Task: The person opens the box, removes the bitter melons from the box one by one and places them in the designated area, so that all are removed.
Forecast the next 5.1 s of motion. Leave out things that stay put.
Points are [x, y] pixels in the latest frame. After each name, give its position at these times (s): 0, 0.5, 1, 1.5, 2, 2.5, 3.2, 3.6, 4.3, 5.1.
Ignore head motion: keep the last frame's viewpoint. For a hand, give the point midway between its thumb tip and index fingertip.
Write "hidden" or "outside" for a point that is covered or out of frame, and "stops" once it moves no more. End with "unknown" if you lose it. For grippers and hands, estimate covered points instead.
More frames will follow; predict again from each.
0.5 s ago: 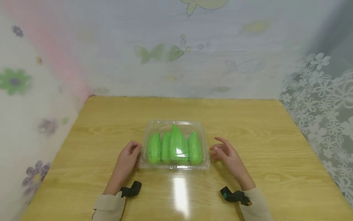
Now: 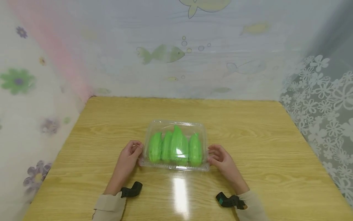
clear plastic clamshell box: [175, 145] [173, 142] [173, 140] [173, 137] [172, 137] [172, 139] [173, 140] [173, 138] [173, 140] [177, 147]
left hand: [141, 144] [140, 140] [140, 138] [140, 135] [139, 136] [140, 136] [141, 139] [141, 139] [142, 141] [143, 149]
right hand: [206, 153] [202, 152] [201, 153] [200, 148] [198, 151] [198, 153] [200, 153] [199, 154] [201, 157] [206, 164]

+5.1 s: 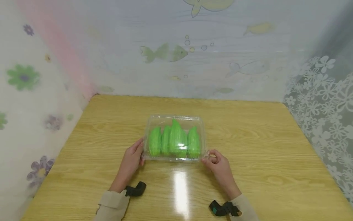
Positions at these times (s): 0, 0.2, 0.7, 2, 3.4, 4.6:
left hand: [143, 139] [143, 139] [143, 139] [141, 133] [141, 134] [146, 147]
right hand: [202, 157] [202, 158] [202, 158] [204, 153] [200, 140] [201, 141]

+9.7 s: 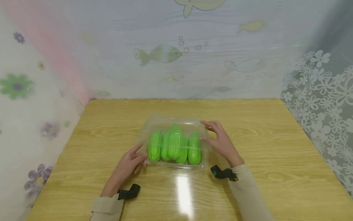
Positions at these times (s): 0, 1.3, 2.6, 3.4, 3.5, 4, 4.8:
clear plastic clamshell box: [175, 142] [172, 142] [174, 138] [172, 134] [172, 134] [171, 132] [168, 129]
left hand: [144, 147] [143, 144] [142, 146] [142, 142] [142, 142] [142, 140] [141, 139]
right hand: [198, 129] [195, 120] [198, 111] [197, 111] [196, 112] [195, 113] [197, 116]

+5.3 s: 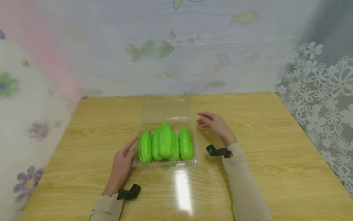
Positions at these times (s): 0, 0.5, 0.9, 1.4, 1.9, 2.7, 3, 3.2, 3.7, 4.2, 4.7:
green bitter melon: [165, 141] [165, 141] [165, 141] [165, 141] [158, 134] [158, 136] [157, 139] [157, 139] [162, 128] [164, 131] [168, 128]
right hand: [198, 115] [194, 113] [183, 116] [171, 121] [162, 128] [157, 131] [154, 135] [155, 133] [163, 124] [163, 125] [167, 122]

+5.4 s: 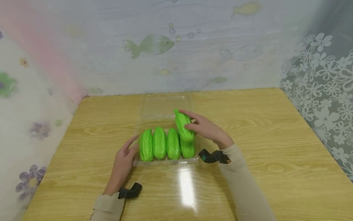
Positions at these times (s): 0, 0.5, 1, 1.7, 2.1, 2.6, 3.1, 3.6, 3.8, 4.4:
green bitter melon: [185, 126] [190, 120] [198, 117] [206, 113] [207, 113] [205, 114] [203, 118] [203, 118] [204, 117] [199, 117]
right hand: [180, 117] [187, 112] [195, 109] [204, 105] [206, 105] [204, 107] [202, 111] stops

